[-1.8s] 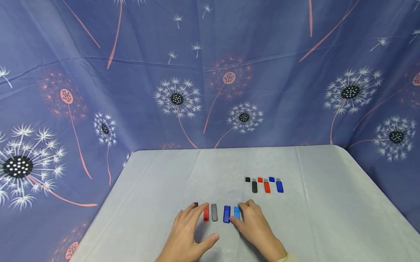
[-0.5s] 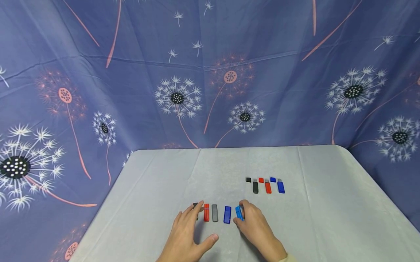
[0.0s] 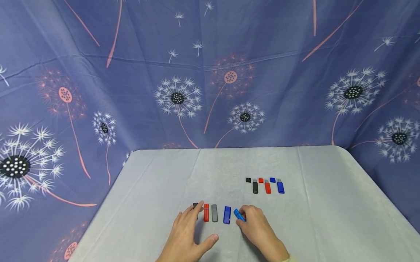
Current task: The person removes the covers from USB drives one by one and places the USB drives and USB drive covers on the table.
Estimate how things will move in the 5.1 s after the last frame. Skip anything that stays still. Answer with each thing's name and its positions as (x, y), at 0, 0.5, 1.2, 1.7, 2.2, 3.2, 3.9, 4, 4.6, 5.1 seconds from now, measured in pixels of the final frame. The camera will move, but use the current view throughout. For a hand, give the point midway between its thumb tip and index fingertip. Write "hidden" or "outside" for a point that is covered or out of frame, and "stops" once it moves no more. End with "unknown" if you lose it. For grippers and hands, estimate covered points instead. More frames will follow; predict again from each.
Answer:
light blue USB drive: (241, 217) (246, 218) (253, 214) (253, 214) (253, 218) (246, 229) (245, 233) (247, 234) stops
light blue USB cap: (236, 211) (241, 214) (246, 209) (245, 210) (243, 215) (235, 226) (235, 231) (235, 233) stops
left hand: (214, 219) (216, 219) (234, 213) (245, 212) (252, 221) (242, 238) (238, 243) stops
right hand: (242, 222) (247, 224) (254, 220) (254, 220) (251, 225) (237, 239) (237, 243) (238, 245) (240, 249) (237, 247)

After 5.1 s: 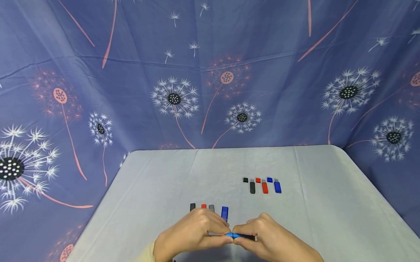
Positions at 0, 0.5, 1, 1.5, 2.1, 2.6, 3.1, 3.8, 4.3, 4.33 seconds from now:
light blue USB drive: (242, 237) (265, 218) (256, 202) (252, 187) (252, 181) (254, 176) (251, 172) (249, 173) (246, 177) (246, 176)
light blue USB cap: (229, 235) (202, 215) (207, 199) (211, 188) (217, 175) (220, 165) (221, 161) (226, 162) (229, 167) (229, 167)
left hand: (235, 246) (213, 222) (214, 199) (217, 192) (223, 177) (226, 165) (227, 162) (232, 162) (235, 167) (236, 167)
right hand: (234, 247) (260, 227) (254, 207) (253, 192) (255, 183) (258, 175) (257, 171) (254, 172) (252, 175) (252, 175)

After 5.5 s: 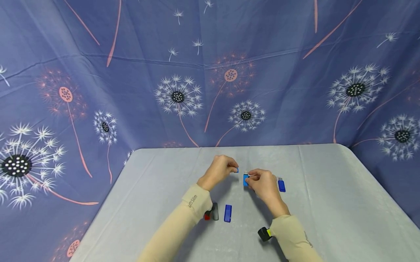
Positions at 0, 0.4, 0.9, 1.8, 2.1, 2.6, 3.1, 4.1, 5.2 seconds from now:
left hand: (243, 170) (243, 173) (244, 175) (245, 178) (245, 178) (244, 175) (240, 185) (205, 208) (194, 213)
right hand: (252, 178) (251, 179) (251, 181) (250, 185) (251, 185) (252, 181) (255, 191) (270, 208) (249, 211)

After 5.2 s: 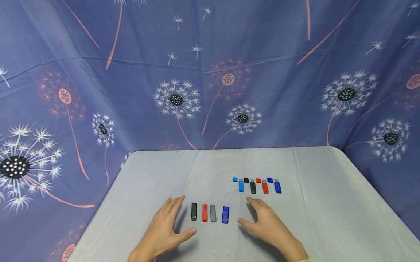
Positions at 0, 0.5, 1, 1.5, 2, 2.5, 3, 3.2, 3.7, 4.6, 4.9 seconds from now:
dark blue USB drive: (225, 217) (225, 217) (225, 215) (224, 214) (224, 213) (229, 214) (241, 211) (248, 210) (263, 211) (272, 211) (265, 216)
dark blue USB cap: (226, 208) (226, 208) (225, 208) (225, 207) (224, 206) (226, 209) (236, 207) (242, 206) (256, 206) (262, 209) (255, 214)
left hand: (193, 215) (188, 213) (188, 212) (188, 212) (190, 212) (196, 207) (218, 210) (228, 210) (251, 211) (273, 209) (269, 219)
right hand: (246, 212) (233, 215) (227, 215) (227, 215) (227, 216) (232, 220) (243, 218) (250, 217) (264, 217) (270, 217) (264, 222)

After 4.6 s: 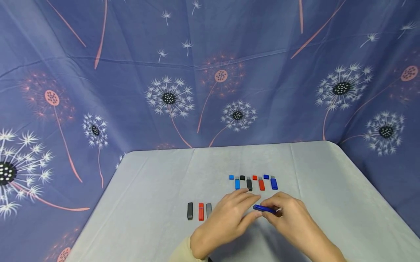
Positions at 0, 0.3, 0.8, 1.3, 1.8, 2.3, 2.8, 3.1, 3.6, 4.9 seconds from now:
dark blue USB drive: (266, 210) (259, 215) (251, 218) (244, 215) (241, 213) (243, 219) (240, 222) (241, 223) (243, 221) (242, 217)
dark blue USB cap: (257, 207) (249, 213) (241, 219) (236, 215) (234, 212) (232, 218) (229, 222) (230, 222) (233, 220) (233, 219)
left hand: (267, 208) (263, 217) (250, 225) (245, 223) (244, 219) (240, 226) (236, 230) (237, 230) (241, 230) (243, 226)
right hand: (265, 216) (259, 220) (247, 224) (242, 219) (239, 217) (238, 225) (238, 230) (238, 232) (240, 228) (241, 225)

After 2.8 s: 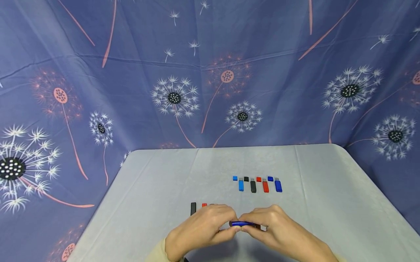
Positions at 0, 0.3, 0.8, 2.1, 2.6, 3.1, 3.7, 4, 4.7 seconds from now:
dark blue USB drive: (245, 223) (246, 225) (248, 223) (247, 219) (250, 216) (275, 202) (270, 190) (269, 184) (262, 173)
dark blue USB cap: (234, 223) (234, 224) (237, 222) (237, 220) (232, 218) (209, 208) (212, 195) (215, 191) (216, 177)
left hand: (240, 231) (241, 232) (245, 232) (247, 228) (234, 226) (217, 208) (218, 198) (220, 194) (221, 179)
right hand: (242, 232) (243, 234) (244, 230) (246, 226) (256, 220) (277, 208) (273, 193) (272, 187) (267, 177)

